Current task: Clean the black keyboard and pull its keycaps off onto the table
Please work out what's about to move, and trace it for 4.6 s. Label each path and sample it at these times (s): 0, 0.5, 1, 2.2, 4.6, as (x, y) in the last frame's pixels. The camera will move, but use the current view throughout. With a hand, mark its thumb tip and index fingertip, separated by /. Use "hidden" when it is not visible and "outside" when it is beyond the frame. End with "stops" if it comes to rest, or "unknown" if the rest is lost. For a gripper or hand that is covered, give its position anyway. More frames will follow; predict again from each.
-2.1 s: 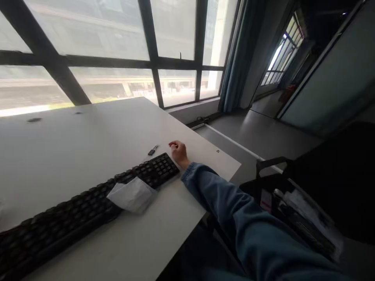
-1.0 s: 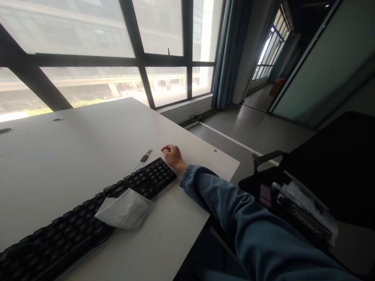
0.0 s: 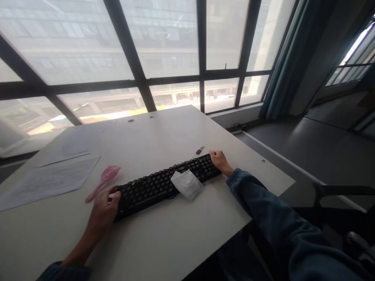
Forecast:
black wired keyboard: (167, 183) (173, 180) (164, 184) (160, 184) (146, 218)
right hand: (210, 151)/(210, 159) (206, 148)/(203, 147) (202, 152)/(200, 151) (197, 155)/(195, 157) (198, 146)/(194, 148)

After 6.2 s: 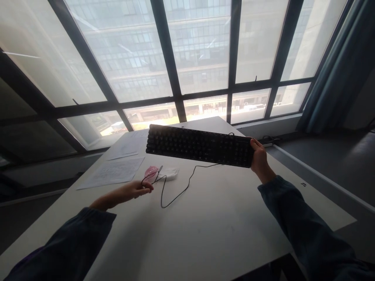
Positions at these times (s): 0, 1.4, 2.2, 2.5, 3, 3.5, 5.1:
black wired keyboard: (200, 146) (180, 184) (187, 185) (186, 185) (187, 186) stops
left hand: (148, 191)/(150, 188) (134, 193)/(142, 186) (140, 195)/(147, 184) (140, 194)/(147, 183) (142, 195)/(148, 183) (141, 195)/(149, 184) (134, 193)/(145, 187)
right hand: (250, 139)/(247, 139) (235, 178)/(228, 172) (166, 198)/(173, 171) (171, 198)/(177, 174) (170, 195)/(176, 167) (177, 205)/(176, 186) (228, 163)/(226, 168)

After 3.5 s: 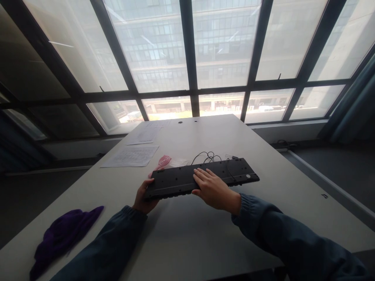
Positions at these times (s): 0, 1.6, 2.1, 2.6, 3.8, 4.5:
pink spiral hairbrush: (162, 163) (162, 163) (162, 163) (162, 163) (174, 157) (190, 171)
left hand: (157, 179)/(163, 170) (151, 177)/(160, 173) (160, 181)/(162, 180) (160, 174)/(162, 179) (175, 164)/(176, 167) (171, 178)/(174, 177)
right hand: (191, 193)/(190, 176) (242, 161)/(239, 166) (238, 165)/(236, 168) (237, 160)/(235, 165) (206, 181)/(201, 171) (197, 182)/(192, 169)

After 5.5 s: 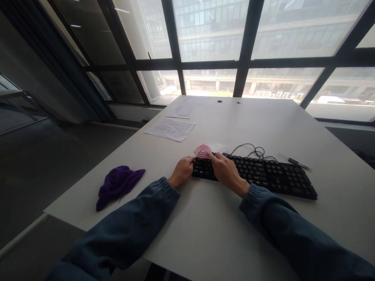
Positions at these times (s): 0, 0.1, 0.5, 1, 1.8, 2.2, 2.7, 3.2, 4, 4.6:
right hand: (215, 160)/(208, 152) (214, 160)/(209, 153) (214, 157)/(209, 151) (214, 156)/(209, 151) (217, 166)/(211, 158) (216, 166)/(210, 158) (215, 164)/(208, 157) (212, 167)/(207, 160) (213, 168)/(206, 161) (217, 166)/(208, 158)

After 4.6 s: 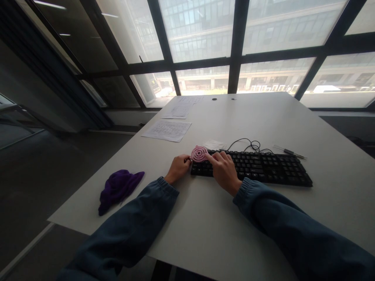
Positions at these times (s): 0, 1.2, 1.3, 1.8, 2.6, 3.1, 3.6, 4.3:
pink spiral hairbrush: (202, 155) (200, 163) (200, 163) (199, 167) (203, 165) stops
right hand: (214, 163)/(205, 155) (213, 167)/(202, 162) (213, 167)/(202, 162) (214, 170)/(201, 166) (216, 168)/(205, 164) stops

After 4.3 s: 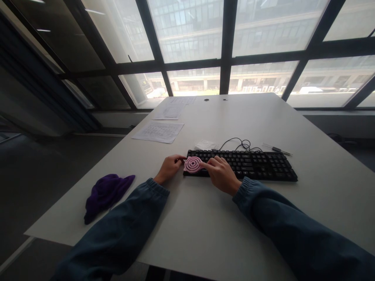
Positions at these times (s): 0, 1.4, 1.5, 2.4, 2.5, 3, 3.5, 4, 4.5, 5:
pink spiral hairbrush: (196, 165) (197, 164) (199, 163) (198, 161) (201, 159) (201, 159) (199, 161) (198, 162) (201, 159) (202, 158)
right hand: (208, 169)/(198, 162) (210, 168)/(200, 163) (210, 168)/(201, 162) (209, 166)/(200, 160) (211, 165)/(203, 159) (211, 165)/(203, 159) (210, 166)/(201, 159) (209, 167)/(200, 161) (212, 165)/(203, 158) (213, 165)/(204, 158)

